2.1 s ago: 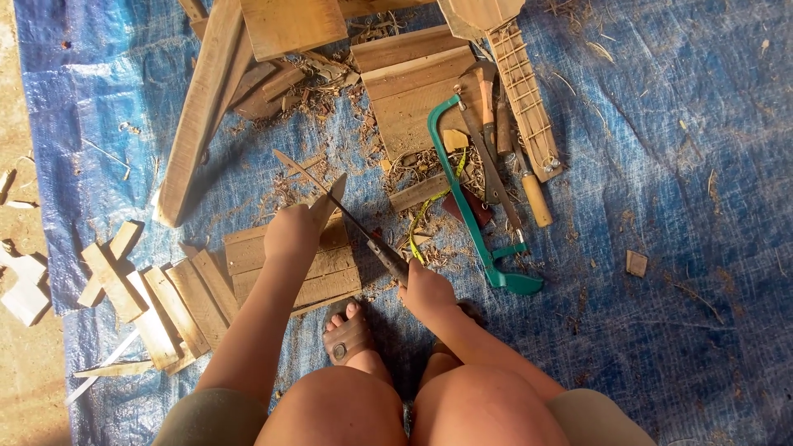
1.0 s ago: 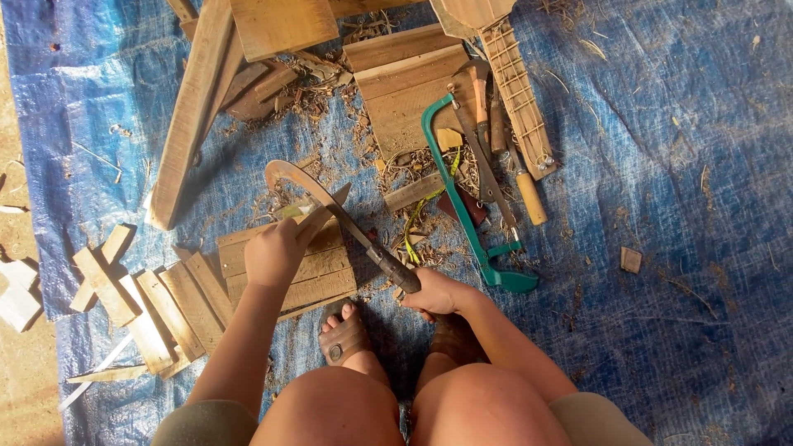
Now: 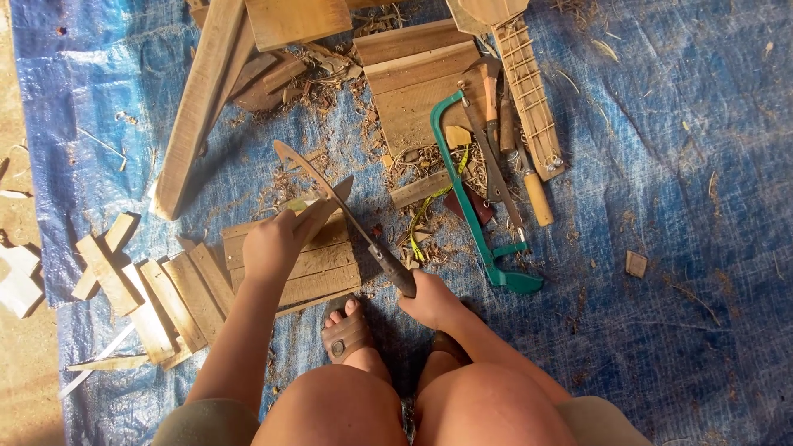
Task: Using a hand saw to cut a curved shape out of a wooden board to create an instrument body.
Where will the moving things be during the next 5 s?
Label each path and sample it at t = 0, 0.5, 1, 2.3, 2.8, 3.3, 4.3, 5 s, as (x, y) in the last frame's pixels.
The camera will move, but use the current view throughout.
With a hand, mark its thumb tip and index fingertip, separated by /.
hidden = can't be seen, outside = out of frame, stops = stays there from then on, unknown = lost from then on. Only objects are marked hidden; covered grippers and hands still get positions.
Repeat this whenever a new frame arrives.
hooked machete with dark handle: (352, 219) (349, 171) (348, 218) (377, 162) (353, 225) (349, 219) (347, 183) (358, 216)
right hand: (406, 295)/(407, 278) (402, 270)/(400, 251) (403, 297)/(405, 289) (406, 242)/(419, 246) (395, 291)/(416, 286) (399, 298)/(405, 300) (391, 265)/(408, 257) (403, 290)/(414, 289)

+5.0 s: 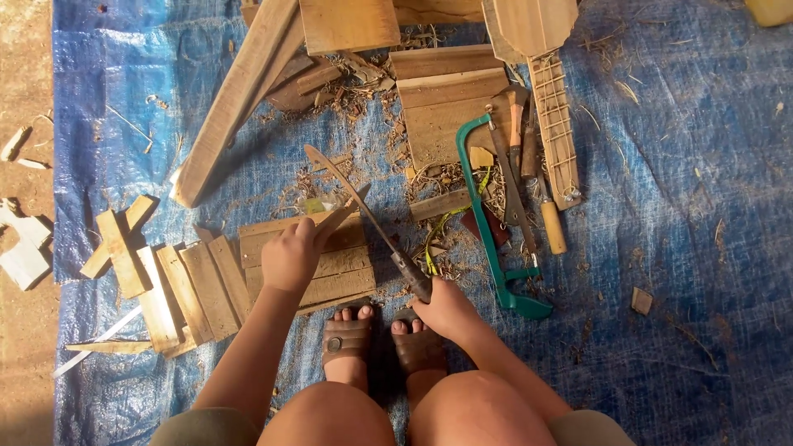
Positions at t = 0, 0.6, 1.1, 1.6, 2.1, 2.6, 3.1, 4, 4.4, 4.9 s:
hooked machete with dark handle: (374, 222) (376, 214) (362, 228) (365, 230) (366, 221) (406, 145) (364, 228) (380, 190) (373, 191) (372, 232)
right hand: (415, 299)/(425, 298) (418, 293)/(427, 295) (403, 299)/(417, 294) (403, 309)/(407, 310) (410, 288)/(422, 294) (430, 249)/(441, 242) (411, 302)/(416, 306) (418, 287)/(424, 282) (429, 292)/(432, 287) (421, 316)/(416, 318)

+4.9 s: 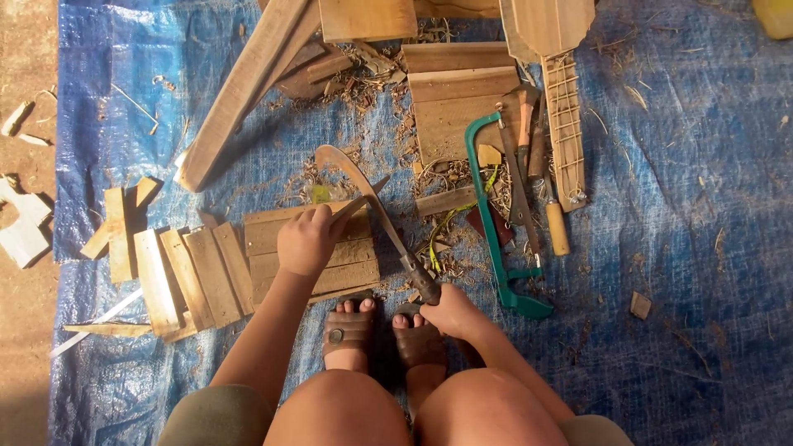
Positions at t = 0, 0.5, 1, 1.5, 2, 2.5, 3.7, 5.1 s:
hooked machete with dark handle: (385, 223) (404, 184) (380, 218) (381, 219) (419, 148) (376, 220) (401, 200) (383, 232)
rounded paddle-shaped wooden board: (347, 212) (353, 209) (348, 212) (347, 214) (347, 210) (343, 214) (334, 256) (336, 237)
left hand: (348, 214)/(322, 226) (349, 215)/(325, 227) (345, 214)/(321, 222) (345, 219)/(319, 233) (346, 214)/(318, 230) (341, 216)/(312, 234) (321, 233)/(300, 232) (322, 247)/(324, 234)
right hand: (430, 309)/(425, 310) (439, 283)/(444, 275) (415, 304)/(420, 302) (421, 306)/(418, 308) (433, 270)/(439, 258) (421, 304)/(423, 308) (426, 297)/(429, 296) (417, 296)/(424, 310)

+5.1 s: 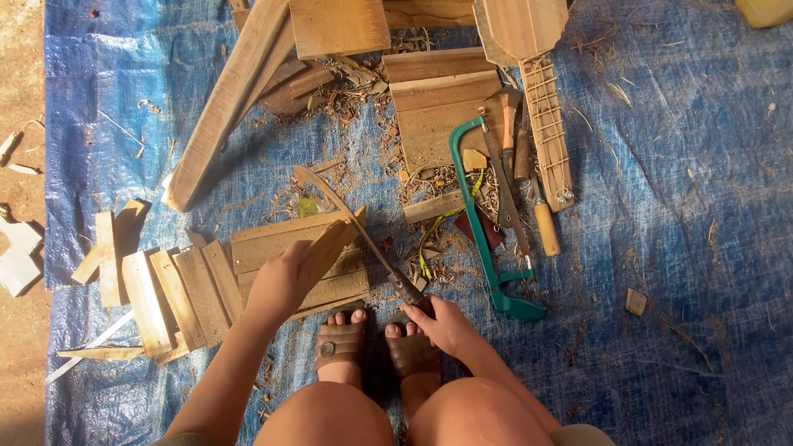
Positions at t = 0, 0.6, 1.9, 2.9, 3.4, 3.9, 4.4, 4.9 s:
hooked machete with dark handle: (370, 243) (367, 246) (374, 237) (387, 207) (378, 246) stops
rounded paddle-shaped wooden board: (323, 250) (334, 243) (326, 219) (327, 218) (328, 222) (331, 225) (331, 225) (325, 237)
left hand: (309, 261)/(311, 247) (330, 256)/(320, 252) (321, 229)/(302, 228) (322, 225)/(302, 220) (324, 230)/(304, 230) stops
right hand: (407, 305)/(415, 319) (405, 311)/(418, 323) (413, 310)/(422, 321) (420, 297)/(434, 299) (414, 314)/(431, 323) (415, 325)/(428, 325) (431, 333)/(430, 326) (422, 329)/(433, 330)

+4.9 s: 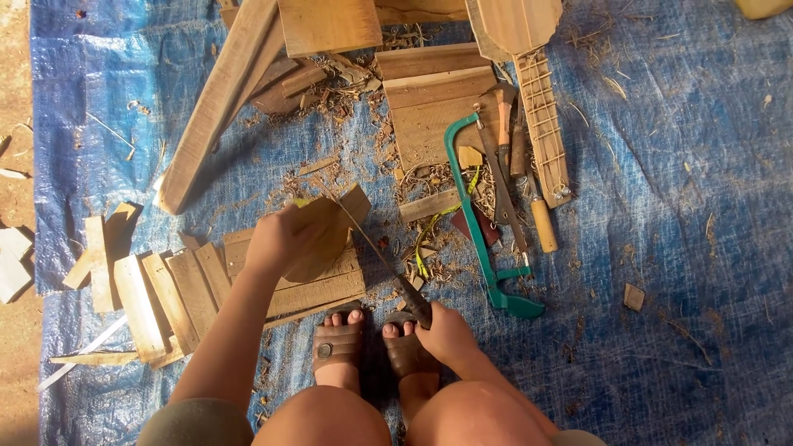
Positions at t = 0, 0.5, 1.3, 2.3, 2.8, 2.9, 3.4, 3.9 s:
hooked machete with dark handle: (375, 249) (381, 220) (373, 245) (372, 241) (390, 226) (394, 207) (459, 167) (373, 246)
rounded paddle-shaped wooden board: (317, 235) (308, 229) (317, 223) (321, 224) (321, 216) (320, 220) stops
left hand: (316, 226)/(299, 228) (299, 222)/(282, 219) (319, 227)/(294, 224) (316, 224)/(297, 232) (312, 223)/(300, 223) (312, 222)/(298, 225) (314, 229)/(293, 231) (315, 226)/(297, 235)
right hand: (418, 327)/(429, 327) (425, 307)/(430, 299) (419, 301)/(427, 313) (421, 314)/(423, 329) (427, 308)/(430, 320) (432, 303)/(431, 311) (461, 294)/(453, 296) (408, 315)/(425, 321)

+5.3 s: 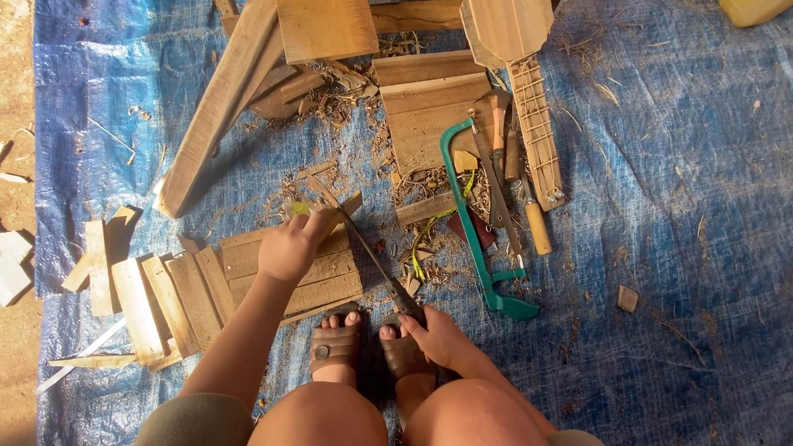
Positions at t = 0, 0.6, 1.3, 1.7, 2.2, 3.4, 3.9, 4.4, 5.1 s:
hooked machete with dark handle: (367, 248) (369, 246) (390, 208) (372, 233) (369, 250) (368, 251) (368, 249) (364, 248) (384, 207)
rounded paddle-shaped wooden board: (327, 222) (327, 221) (335, 225) (334, 230) (338, 234) (324, 241) (325, 240) (305, 241) (322, 239)
left hand: (323, 223)/(316, 211) (321, 229)/(328, 210) (325, 225)/(321, 225) (326, 230)/(320, 226) (336, 232)/(321, 239) (323, 251)/(309, 250) (324, 249)/(309, 251) (298, 242)/(279, 242) (320, 246)/(303, 253)
right hand: (403, 321)/(410, 332) (413, 315)/(426, 326) (427, 301)/(429, 302) (405, 311)/(424, 316) (407, 322)/(419, 329) (392, 332)/(408, 324) (407, 326)/(419, 319) (402, 324)/(412, 314) (415, 296)/(422, 303)

